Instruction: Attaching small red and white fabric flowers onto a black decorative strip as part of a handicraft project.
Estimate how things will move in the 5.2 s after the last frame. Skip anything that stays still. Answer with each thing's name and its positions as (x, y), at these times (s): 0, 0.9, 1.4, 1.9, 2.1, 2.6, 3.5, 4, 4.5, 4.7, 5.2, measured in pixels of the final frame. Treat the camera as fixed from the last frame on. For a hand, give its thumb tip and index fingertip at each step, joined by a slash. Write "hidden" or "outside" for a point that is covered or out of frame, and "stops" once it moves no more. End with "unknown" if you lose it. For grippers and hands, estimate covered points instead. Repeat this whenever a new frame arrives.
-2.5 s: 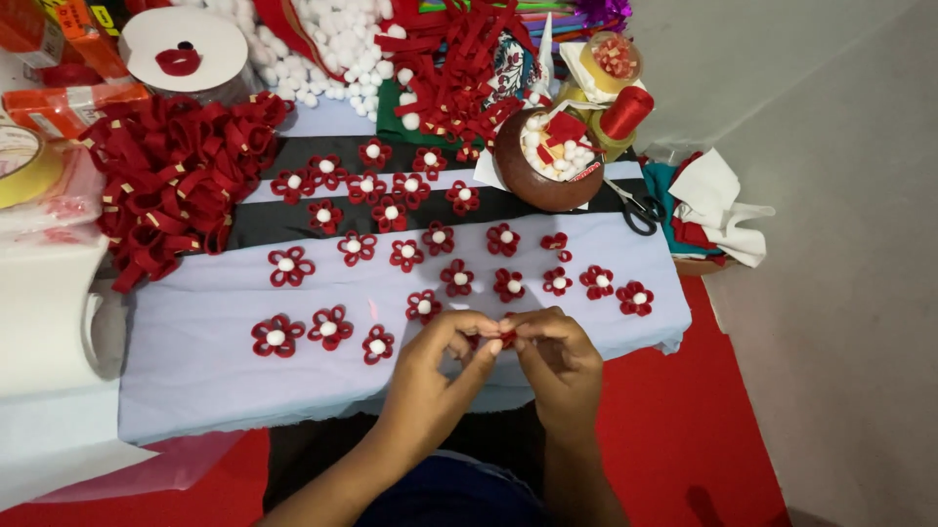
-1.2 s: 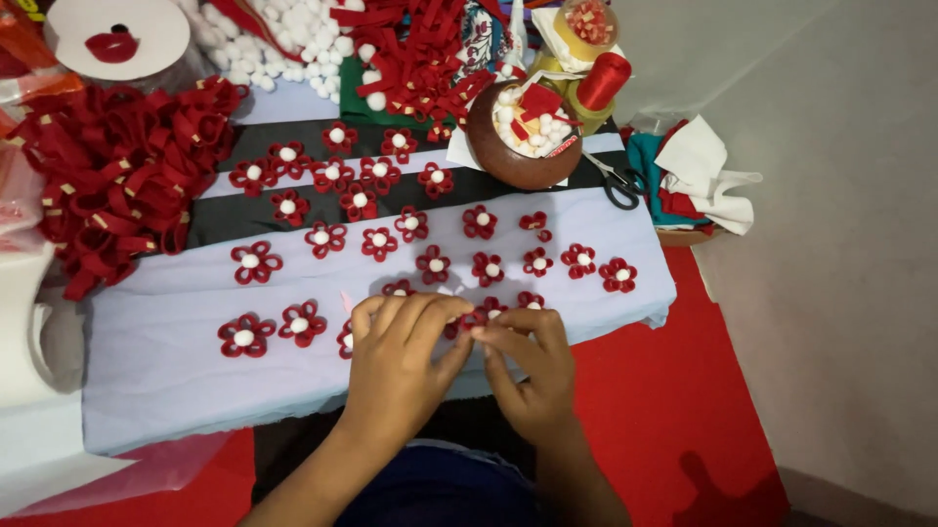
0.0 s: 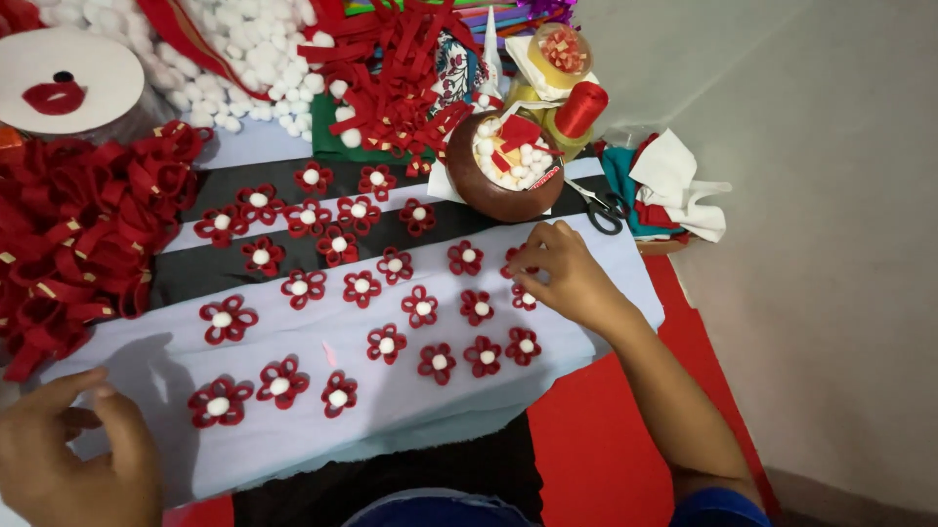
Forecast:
left hand: (87, 386)/(94, 375) (57, 419)/(61, 399) unknown
right hand: (513, 277)/(505, 272) (517, 268)/(511, 262) (540, 255)/(533, 253) (534, 252)/(523, 247) (538, 243)/(524, 237) (420, 142)/(421, 144) (392, 167)/(395, 149) (404, 130)/(400, 135) (416, 104)/(413, 90) (425, 97)/(421, 92) (429, 93)/(420, 86)

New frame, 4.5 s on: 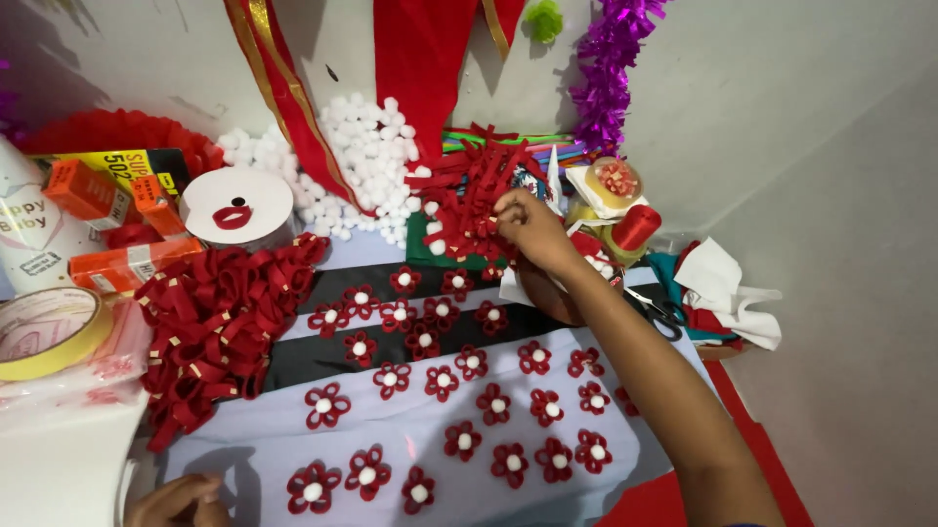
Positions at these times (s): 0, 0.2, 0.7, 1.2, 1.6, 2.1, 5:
right hand: (501, 224)/(500, 214) (509, 219)/(507, 216) (510, 215)/(503, 210) (522, 216)/(513, 218) (479, 230)/(488, 228) (487, 214)/(485, 215) (618, 368)/(614, 360)

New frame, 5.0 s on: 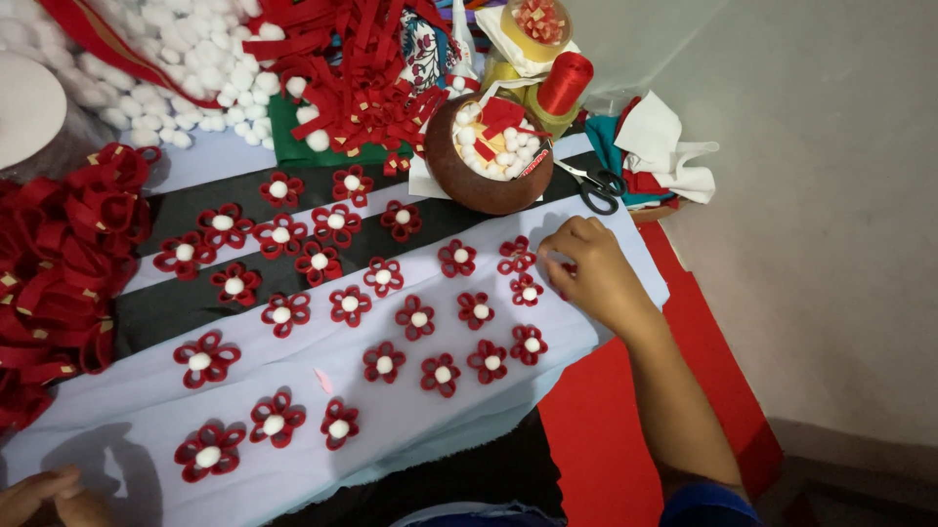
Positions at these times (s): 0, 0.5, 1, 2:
right hand: (542, 262)/(537, 254) (533, 264)/(533, 259) (522, 252)/(514, 241) (525, 247)/(518, 240)

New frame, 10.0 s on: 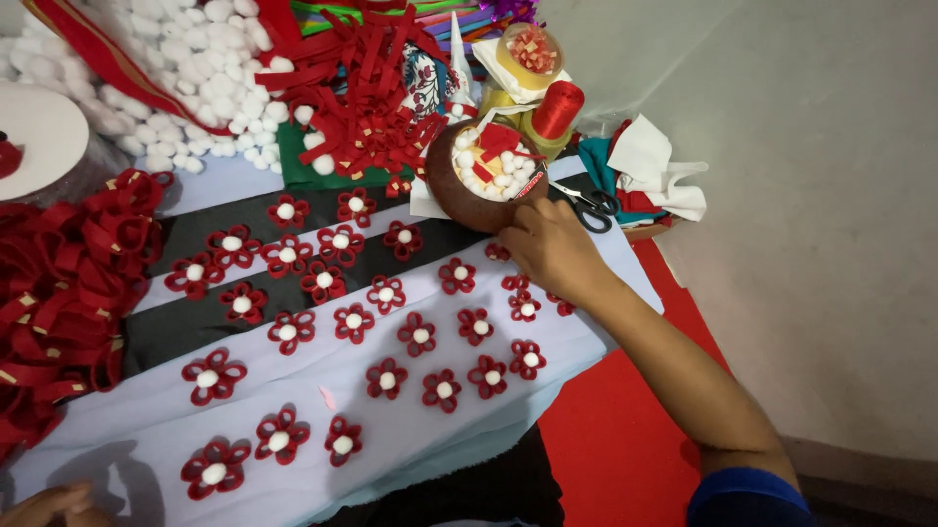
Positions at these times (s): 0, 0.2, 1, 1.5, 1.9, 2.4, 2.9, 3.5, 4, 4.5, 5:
small red fabric petal loop: (525, 276) (525, 276) (525, 276) (525, 276) (525, 276) (525, 276) (525, 276) (525, 272) (514, 255) stops
left hand: outside/(115, 473) (104, 504)/(119, 480) outside/(106, 474) outside/(109, 471) (103, 522)/(112, 468) outside/(104, 474) (98, 526)/(107, 472) outside/(112, 473) outside/(100, 474) (94, 512)/(113, 478) (96, 518)/(107, 472)
right hand: (504, 239)/(504, 241) (507, 263)/(504, 253) (492, 262)/(493, 245) (487, 252)/(487, 258) (505, 263)/(505, 256) (506, 255)/(507, 251) (506, 254)/(505, 250) (531, 281)/(525, 273) (523, 262)/(514, 253) stops

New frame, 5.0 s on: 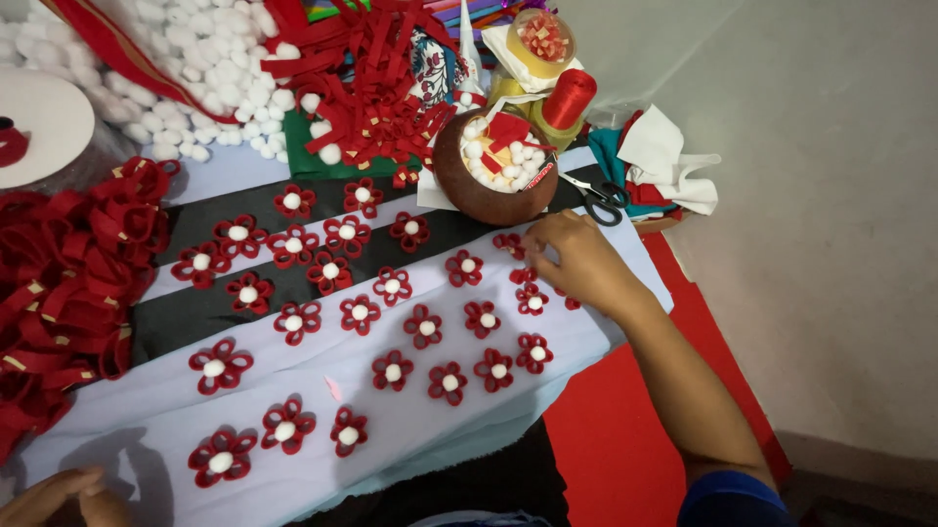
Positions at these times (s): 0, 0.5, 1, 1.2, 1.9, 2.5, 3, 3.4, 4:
small red fabric petal loop: (529, 275) (528, 274) (526, 248) (502, 257) (494, 253) stops
left hand: (108, 504)/(119, 460) (99, 526)/(117, 470) outside/(110, 465) (105, 510)/(126, 463) (105, 463)/(106, 471) (100, 487)/(101, 464) outside/(115, 461) (106, 478)/(107, 470) (106, 522)/(119, 459)
right hand: (529, 257)/(525, 249) (543, 279)/(534, 272) (530, 260)/(522, 252) (506, 264)/(501, 259) (519, 251)/(517, 245) (508, 278)/(516, 277) (513, 266)/(513, 265) (525, 259)/(518, 253) (522, 273)/(519, 269)

